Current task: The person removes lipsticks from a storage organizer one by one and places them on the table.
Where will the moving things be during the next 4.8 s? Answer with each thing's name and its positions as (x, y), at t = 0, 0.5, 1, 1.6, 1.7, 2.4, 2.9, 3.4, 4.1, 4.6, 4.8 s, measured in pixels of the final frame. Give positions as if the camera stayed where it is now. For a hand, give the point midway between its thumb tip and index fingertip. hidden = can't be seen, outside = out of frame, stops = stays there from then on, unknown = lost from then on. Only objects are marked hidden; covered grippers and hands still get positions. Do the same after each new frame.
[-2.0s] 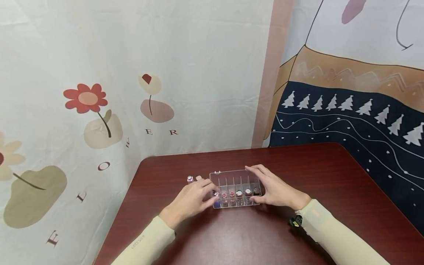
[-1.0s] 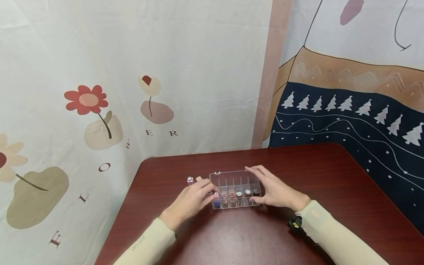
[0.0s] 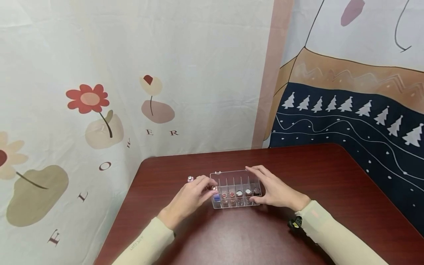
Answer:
pink and blue gradient lipstick: (216, 194) (214, 190) (208, 187) (199, 187) (197, 187) (188, 189) (183, 189) (183, 187) stops
left hand: (210, 191) (207, 188) (200, 186) (192, 185) (191, 185) (181, 187) (177, 185) (176, 182) (176, 181) (181, 178) (187, 179)

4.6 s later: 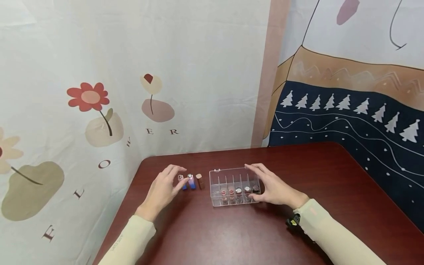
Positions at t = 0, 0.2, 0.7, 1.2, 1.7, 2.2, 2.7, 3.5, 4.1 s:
left hand: (181, 176) (187, 177) (207, 185) (218, 190) (219, 192) (219, 193) (219, 193) (218, 193) (216, 189)

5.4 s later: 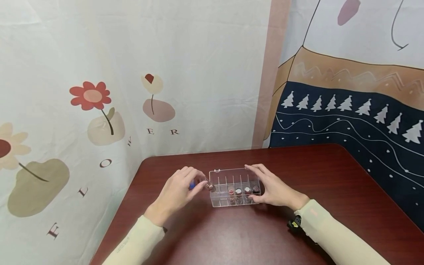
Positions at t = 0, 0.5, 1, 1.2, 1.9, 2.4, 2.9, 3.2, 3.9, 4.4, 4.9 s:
clear rose-gold lipstick: (207, 185) (200, 185) (193, 186) (190, 186) (180, 185) (176, 185) (175, 184) (174, 183) stops
left hand: (198, 182) (192, 182) (185, 183) (181, 184) (171, 183) (168, 182) (167, 180) (166, 179) (166, 175) (178, 171) (197, 175)

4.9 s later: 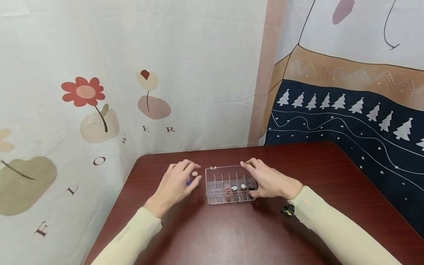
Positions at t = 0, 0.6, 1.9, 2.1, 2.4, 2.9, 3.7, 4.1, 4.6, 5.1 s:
clear rose-gold lipstick: (228, 193) (228, 193) (228, 193) (228, 193) (228, 193) (227, 192) (227, 191) (227, 189) (224, 185) (218, 180)
left hand: (193, 173) (214, 180) (223, 186) (224, 187) (224, 188) (223, 189) (221, 189) (221, 187) (217, 183) (214, 179)

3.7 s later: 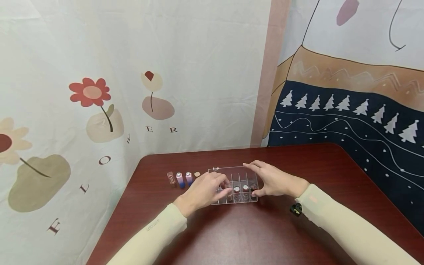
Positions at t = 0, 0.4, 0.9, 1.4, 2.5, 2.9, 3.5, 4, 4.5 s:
clear rose-gold lipstick: (229, 191) (229, 190) (226, 186) (221, 180) (205, 179) (202, 180) (199, 183) (197, 186) (198, 187)
left hand: (224, 189) (223, 187) (220, 184) (216, 179) (199, 176) (195, 177) (192, 179) (190, 183) (191, 185)

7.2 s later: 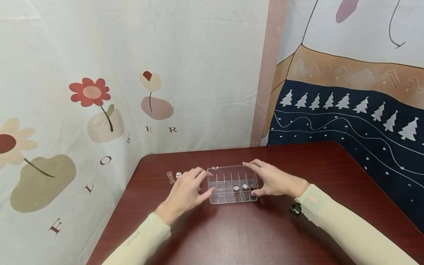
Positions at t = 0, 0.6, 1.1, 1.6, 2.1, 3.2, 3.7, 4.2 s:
left hand: (206, 183) (221, 183) (231, 188) (234, 189) (233, 190) (232, 187) (230, 183) (227, 181)

